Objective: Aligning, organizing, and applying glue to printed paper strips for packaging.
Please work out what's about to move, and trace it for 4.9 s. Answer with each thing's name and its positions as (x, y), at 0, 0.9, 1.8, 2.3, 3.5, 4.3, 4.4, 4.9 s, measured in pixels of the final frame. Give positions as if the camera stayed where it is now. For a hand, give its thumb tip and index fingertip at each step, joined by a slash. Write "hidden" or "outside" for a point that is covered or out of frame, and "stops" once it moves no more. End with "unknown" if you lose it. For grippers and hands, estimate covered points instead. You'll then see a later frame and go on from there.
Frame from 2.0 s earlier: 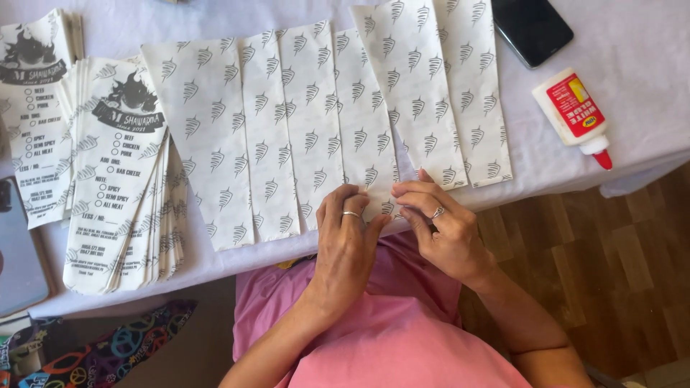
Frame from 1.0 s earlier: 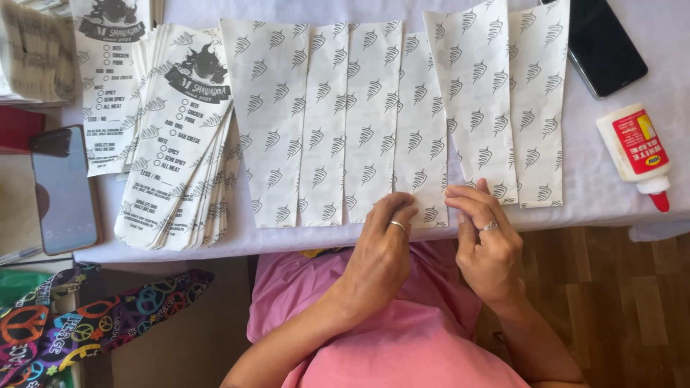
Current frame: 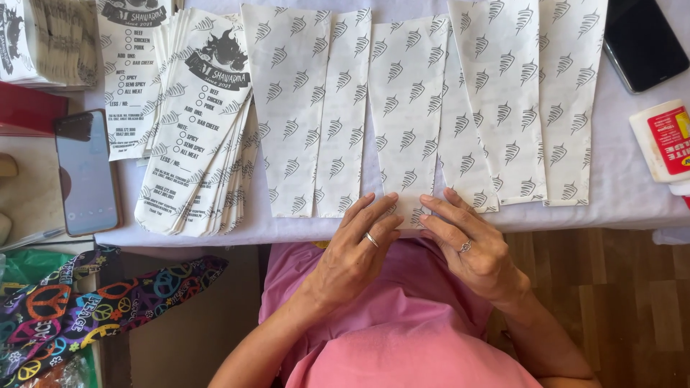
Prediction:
patterned white paper sleeve: (345, 113) (345, 113) (345, 113) (345, 113) (351, 128) stops
left hand: (398, 231)/(403, 218) (397, 221)/(389, 227) (400, 218)/(393, 209) (383, 231)/(397, 220) (325, 235)/(325, 231) (335, 224)/(325, 228) (333, 223)/(323, 225) (340, 222)/(320, 213)
right hand: (424, 227)/(418, 218) (420, 220)/(427, 223) (421, 216)/(417, 203) (425, 211)/(417, 201) (358, 231)/(359, 230) (350, 219)/(357, 215) (339, 217)/(354, 206) (356, 221)/(356, 213)

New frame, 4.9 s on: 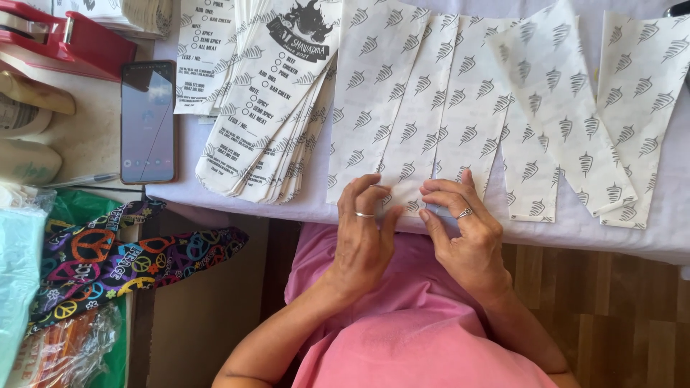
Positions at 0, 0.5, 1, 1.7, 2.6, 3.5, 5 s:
patterned white paper sleeve: (369, 102) (369, 102) (367, 99) (356, 102) (355, 101) (359, 108) (403, 111)
patterned white paper sleeve: (563, 108) (563, 108) (563, 108) (563, 108) (563, 108) (563, 108) (572, 119)
patterned white paper sleeve: (640, 119) (640, 119) (640, 119) (640, 119) (640, 119) (640, 119) (650, 102)
left hand: (402, 206)/(385, 194) (383, 208)/(387, 202) (335, 208)/(333, 188) (319, 217)/(330, 209) (333, 201)/(325, 201) (327, 199)/(329, 188) (420, 178)/(410, 136)
right hand: (419, 208)/(421, 200) (419, 207)/(420, 201) (356, 213)/(355, 200) (362, 215)/(362, 213) (347, 201)/(358, 192) (348, 200)/(363, 193) (607, 178)/(625, 169)

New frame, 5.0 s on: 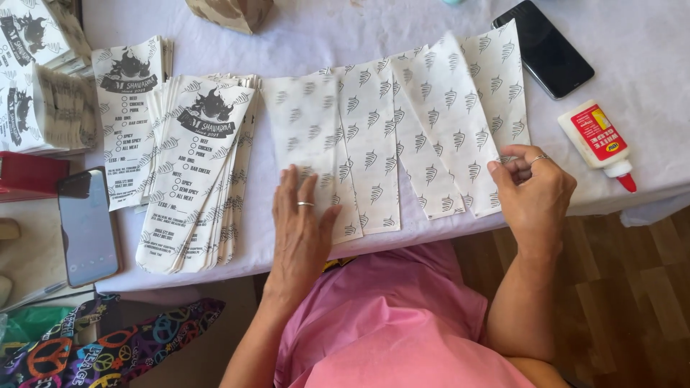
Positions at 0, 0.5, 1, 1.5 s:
patterned white paper sleeve: (307, 156) (337, 152) (346, 138) hidden
patterned white paper sleeve: (453, 124) (429, 129) (386, 143) (382, 140)
patterned white paper sleeve: (501, 97) (475, 99) (416, 95) (405, 92)
left hand: (337, 208)/(313, 176) (366, 178)/(324, 151) (389, 174)/(348, 140) (325, 240)/(311, 219)
right hand: (494, 165)/(504, 154) (442, 173)/(478, 131) (413, 178)/(432, 134) (409, 227)/(418, 196)

